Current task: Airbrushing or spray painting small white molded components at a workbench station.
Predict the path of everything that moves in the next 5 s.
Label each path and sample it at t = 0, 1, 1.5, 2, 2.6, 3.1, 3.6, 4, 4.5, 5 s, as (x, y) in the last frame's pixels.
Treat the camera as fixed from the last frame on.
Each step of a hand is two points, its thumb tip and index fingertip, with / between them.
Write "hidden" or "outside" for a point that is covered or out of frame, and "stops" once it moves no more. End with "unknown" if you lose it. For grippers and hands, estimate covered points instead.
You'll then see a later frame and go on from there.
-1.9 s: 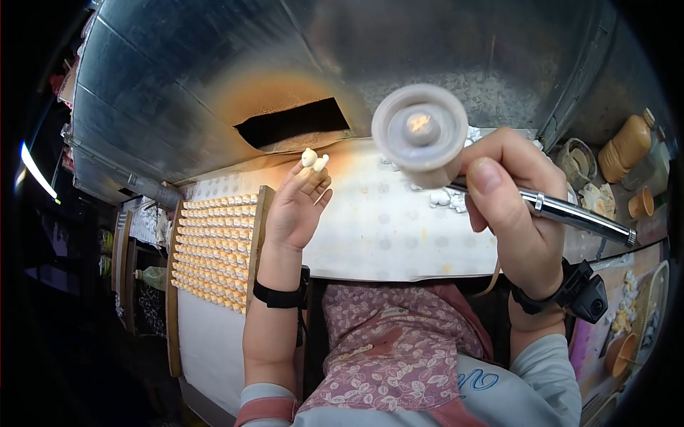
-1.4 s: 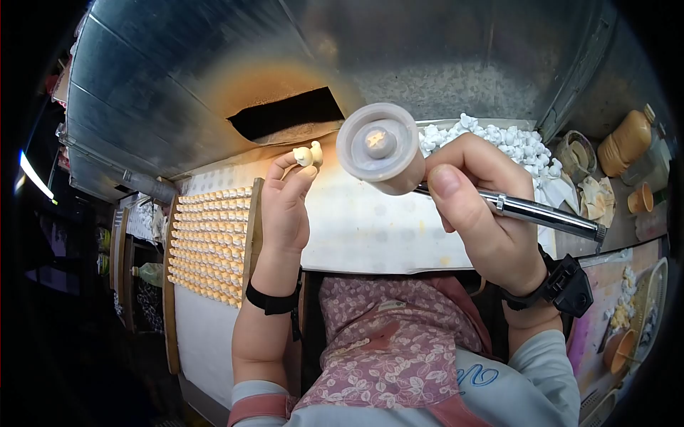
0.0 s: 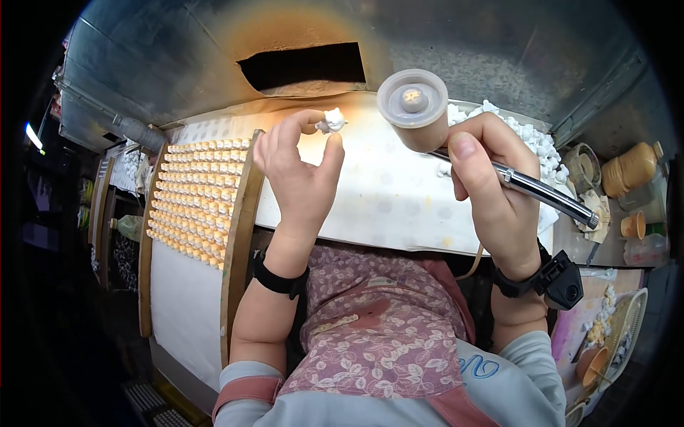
chrome airbrush with paint cup: (500, 174) (473, 146) (443, 141) (450, 138) (447, 144) (441, 148) (440, 148) (437, 144) (424, 165) (338, 202)
small molded figurine: (333, 121) (199, 271) (215, 288) (185, 293) (159, 286) (227, 278) (232, 279) (229, 278) (220, 283) (220, 283)
left hand: (334, 140)/(320, 123) (213, 278)/(202, 268) (219, 297)/(213, 291) (190, 301)/(184, 295) (166, 295)/(158, 288) (228, 291)/(224, 281) (233, 291)/(229, 283) (228, 291)/(223, 281) (147, 274)/(160, 277) (171, 118)/(182, 149)
right hand: (463, 138)/(450, 152) (480, 116)/(463, 137) (450, 114)/(440, 133) (454, 113)/(447, 135) (453, 118)/(445, 139) (444, 121)/(436, 138) (444, 122)/(437, 140) (442, 120)/(435, 139) (429, 139)/(417, 153) (327, 205)/(326, 186)

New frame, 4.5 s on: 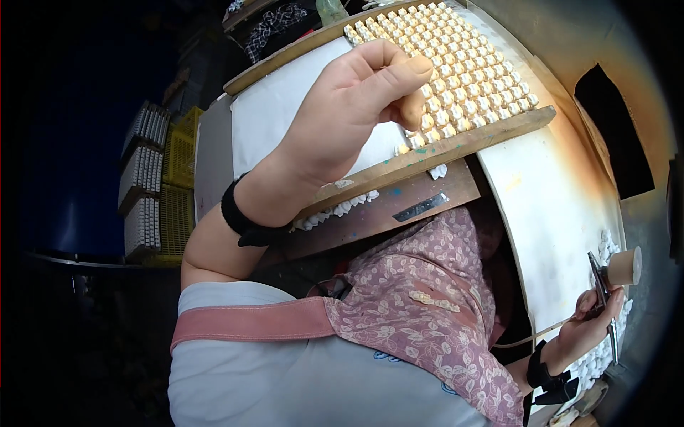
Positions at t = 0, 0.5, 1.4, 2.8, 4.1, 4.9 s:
chrome airbrush with paint cup: (603, 295) (574, 252) (548, 233) (592, 361) (623, 286) (632, 292)
small molded figurine: hidden hidden hidden hidden (600, 267) (606, 246)
left hand: (418, 66)/(425, 88) (630, 84)/(638, 131) (620, 80)/(611, 99) (582, 274)/(591, 267) (598, 247)/(599, 253) (600, 248)/(606, 230)
right hand: (621, 292)/(608, 284) (576, 249)/(575, 228) (533, 225)/(542, 205) (603, 367)/(594, 354) (608, 277)/(626, 260) (633, 276)/(633, 267)

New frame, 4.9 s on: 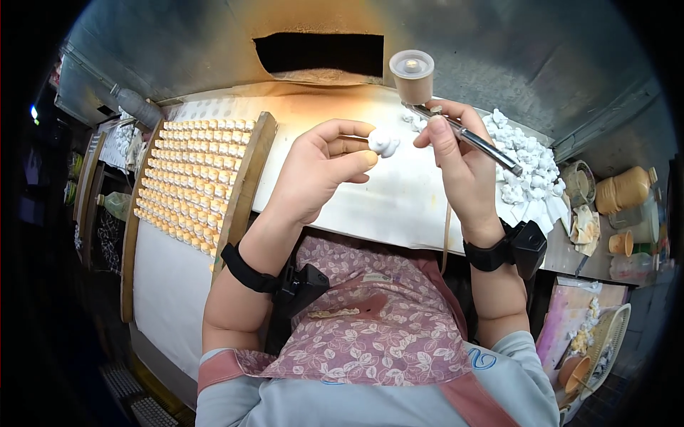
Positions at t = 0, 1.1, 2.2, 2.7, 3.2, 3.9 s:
chrome airbrush with paint cup: (453, 128) (545, 159) (565, 193) (546, 170) (568, 168) (538, 179)
small molded figurine: (383, 143) (349, 102) (340, 102) (353, 99) (370, 116) (362, 100)
left hand: (373, 156)/(370, 133) (333, 111)/(345, 108) (328, 113)/(332, 95) (349, 120)/(340, 92) (350, 121)/(366, 122) (353, 119)/(351, 100)
right hand: (427, 124)/(428, 113) (519, 121)/(502, 141) (545, 154)/(518, 164) (529, 136)/(509, 153) (546, 124)/(522, 138) (513, 139)/(496, 151)

